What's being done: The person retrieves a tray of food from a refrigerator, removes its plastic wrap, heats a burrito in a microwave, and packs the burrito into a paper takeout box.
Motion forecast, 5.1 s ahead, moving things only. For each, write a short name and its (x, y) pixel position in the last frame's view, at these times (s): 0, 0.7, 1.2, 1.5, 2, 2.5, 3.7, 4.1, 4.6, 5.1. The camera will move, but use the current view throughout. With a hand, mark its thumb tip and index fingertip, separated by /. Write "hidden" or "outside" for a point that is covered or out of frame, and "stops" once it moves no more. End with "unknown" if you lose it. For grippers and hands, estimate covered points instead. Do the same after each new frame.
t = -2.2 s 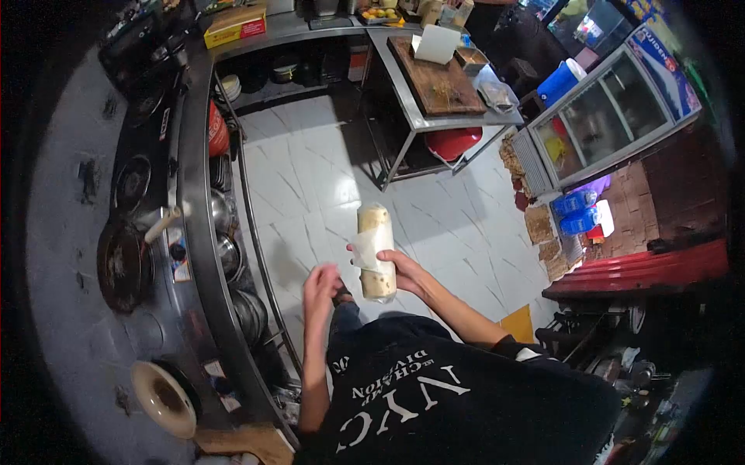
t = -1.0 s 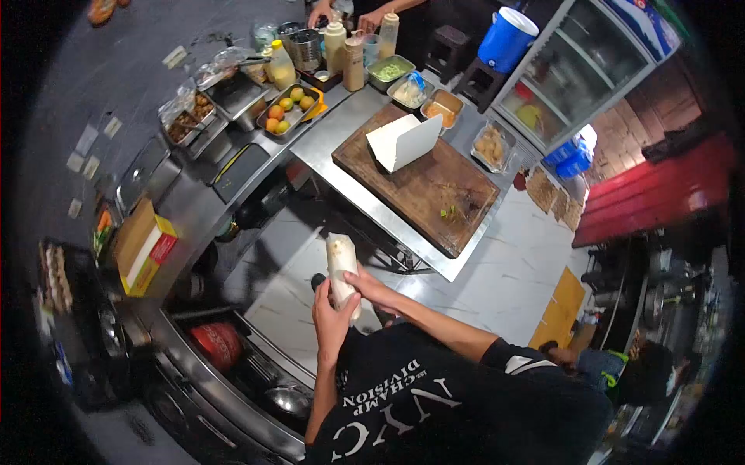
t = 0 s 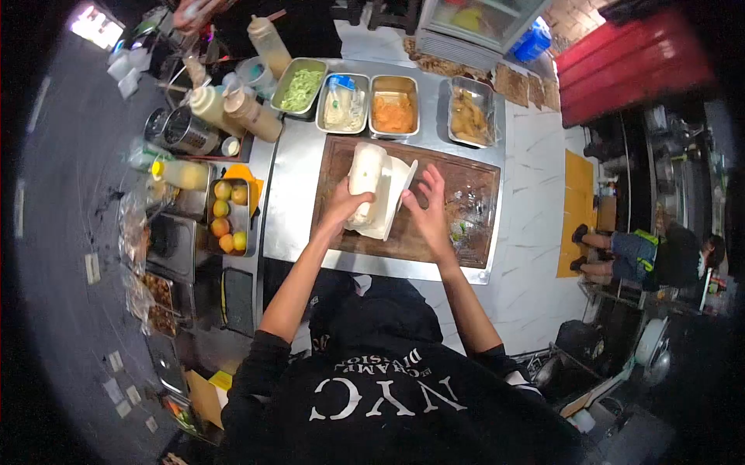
wrapped burrito: (364, 184) (375, 198) (372, 198) (372, 197) (360, 200) (356, 196) (390, 211) stops
white paper takeout box: (384, 198) (377, 194) (374, 194) (374, 194) (364, 198) (362, 198) (388, 212) stops
left hand: (373, 198)/(368, 185) (377, 205)/(366, 179) (345, 237)/(342, 235) (353, 224)/(353, 230) (338, 219)/(340, 226) (335, 215)/(339, 224) (367, 189)/(367, 173) (401, 186)/(403, 182) (398, 189)/(402, 186) (407, 194)/(410, 191)
right hand: (405, 194)/(432, 169) (389, 191)/(418, 171) (431, 153)/(421, 152) (407, 160)/(401, 163) (382, 192)/(357, 175) (379, 208)/(349, 187) (421, 201)/(423, 197) (422, 202)/(426, 200) (419, 207)/(422, 205) (419, 207)/(416, 207)

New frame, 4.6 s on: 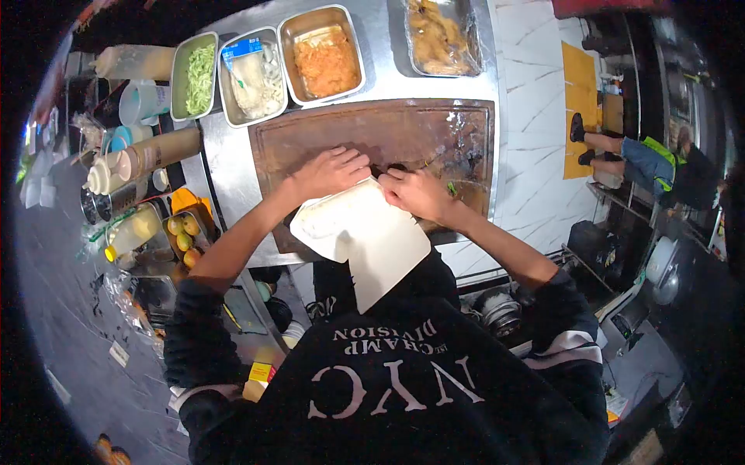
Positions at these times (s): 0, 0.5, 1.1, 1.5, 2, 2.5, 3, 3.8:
left hand: (354, 178)/(358, 172) (367, 181)/(371, 171) (358, 174)/(362, 167) (349, 164)/(352, 159) (287, 237)/(290, 226) (306, 259)/(303, 250) (315, 256)/(314, 249) (317, 257)/(318, 252)
right hand: (388, 194)/(391, 188) (387, 194)/(385, 188) (382, 193)/(381, 184) (381, 189)/(381, 185) (388, 247)/(388, 243) (366, 253)/(369, 251) (359, 258)/(361, 251) (356, 249)/(358, 243)

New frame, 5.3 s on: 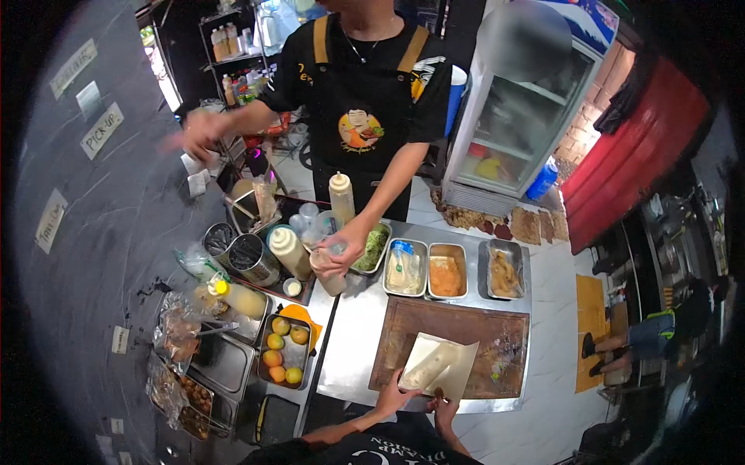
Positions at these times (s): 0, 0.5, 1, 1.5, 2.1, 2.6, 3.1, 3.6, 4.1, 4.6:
wrapped burrito: (431, 366) (430, 364) (430, 367) (426, 364) (427, 365) (412, 353) hidden hidden hidden hidden
left hand: (421, 391)/(402, 370) (416, 387)/(405, 371) (406, 383)/(403, 369) (408, 379)/(396, 360) (404, 377)/(390, 361) (387, 373)/(390, 372) (401, 391)/(397, 384) (418, 371)/(407, 342) (427, 367)/(425, 342) (423, 359)/(420, 337)
right hand: (438, 389)/(442, 392) (438, 391)/(442, 390) (441, 391)/(440, 394) (424, 391)/(425, 391) (464, 371)/(475, 347) (449, 378)/(452, 367) (453, 377)/(452, 369) (448, 357)/(454, 336) (445, 350)/(441, 336) (447, 348)/(442, 334)

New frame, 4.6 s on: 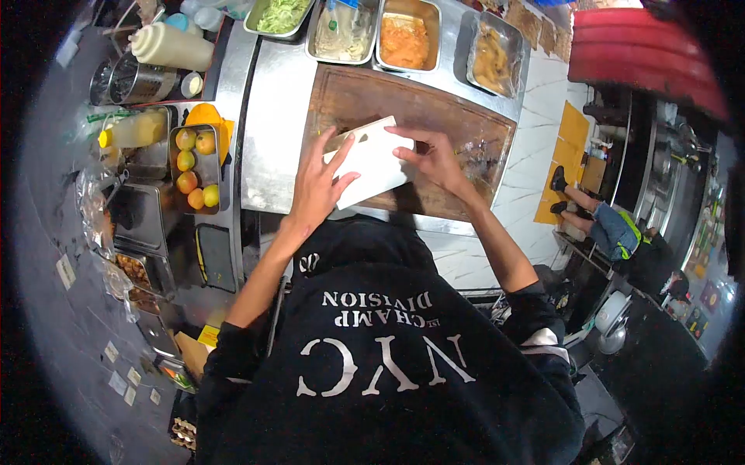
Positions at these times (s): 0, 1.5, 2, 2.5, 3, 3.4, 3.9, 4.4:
left hand: (354, 168)/(349, 134) (373, 180)/(362, 147) (361, 171)/(357, 154) (351, 171)/(350, 162) (340, 171)/(338, 163) (338, 164)/(335, 160) (336, 161)/(336, 154) (336, 176)/(313, 163)
right hand: (394, 153)/(388, 128) (394, 156)/(385, 140) (391, 159)/(389, 149) (376, 166)/(377, 159) (398, 146)/(391, 138) outside (390, 116)/(384, 102) (407, 161)/(408, 157)

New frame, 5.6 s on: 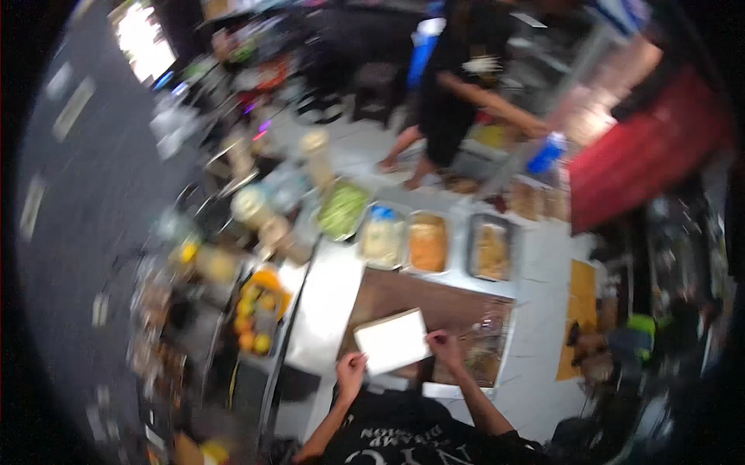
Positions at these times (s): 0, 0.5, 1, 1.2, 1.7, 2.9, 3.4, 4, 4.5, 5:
white paper takeout box: (392, 342) (392, 342) (392, 340) (391, 339) (392, 339) (390, 341) (390, 342) (390, 341) (390, 342) (388, 360)
left hand: (365, 357)/(363, 357) (365, 352)/(361, 352) (368, 353)/(360, 346) (367, 352)/(358, 347) (366, 350)/(358, 348) (366, 352)/(361, 349) (364, 353)/(359, 350) (369, 348)/(355, 321) (370, 344)/(359, 320) (379, 355)/(377, 337)
right hand: (426, 339)/(427, 340) (426, 344)/(427, 347) (425, 342)/(427, 342) (425, 342)/(427, 341) (424, 344)/(427, 343) (424, 338)/(423, 338) (420, 339)/(422, 337) (424, 337)/(426, 335) (422, 344)/(424, 340) (416, 364)/(420, 353)

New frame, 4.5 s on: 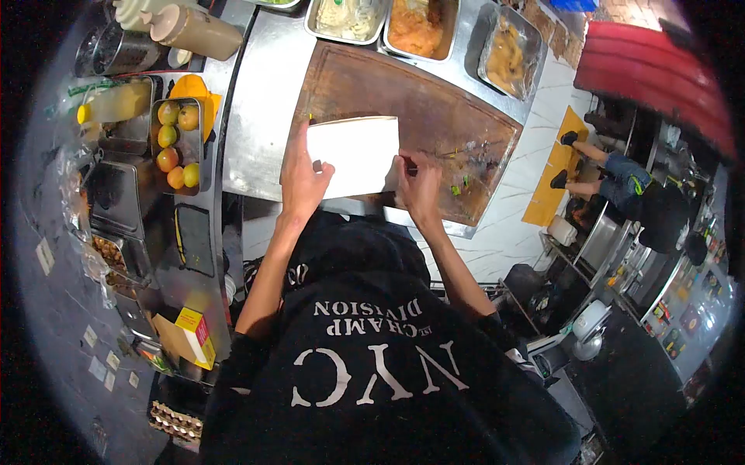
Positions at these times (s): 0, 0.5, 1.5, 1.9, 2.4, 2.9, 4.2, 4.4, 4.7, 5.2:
white paper takeout box: (353, 156) (350, 182) (349, 183) (353, 186) (355, 186) (358, 190) (357, 193) (358, 192) stops
left hand: (324, 159)/(305, 123) (336, 175)/(334, 148) (339, 165)/(337, 157) (341, 163)/(341, 158) (340, 161)/(338, 157) (340, 164)/(340, 160) (340, 170)/(340, 164) (337, 171)/(338, 165) (332, 169)/(333, 163) (333, 165)/(334, 160)
right hand: (399, 160)/(402, 154) (388, 188)/(394, 171) (359, 170)/(360, 156) (365, 171)/(362, 159) (392, 201)/(393, 200) (387, 223)/(390, 209) (388, 211)/(390, 205) (389, 202)/(392, 192) (386, 202)/(393, 182) (385, 200)/(393, 182)

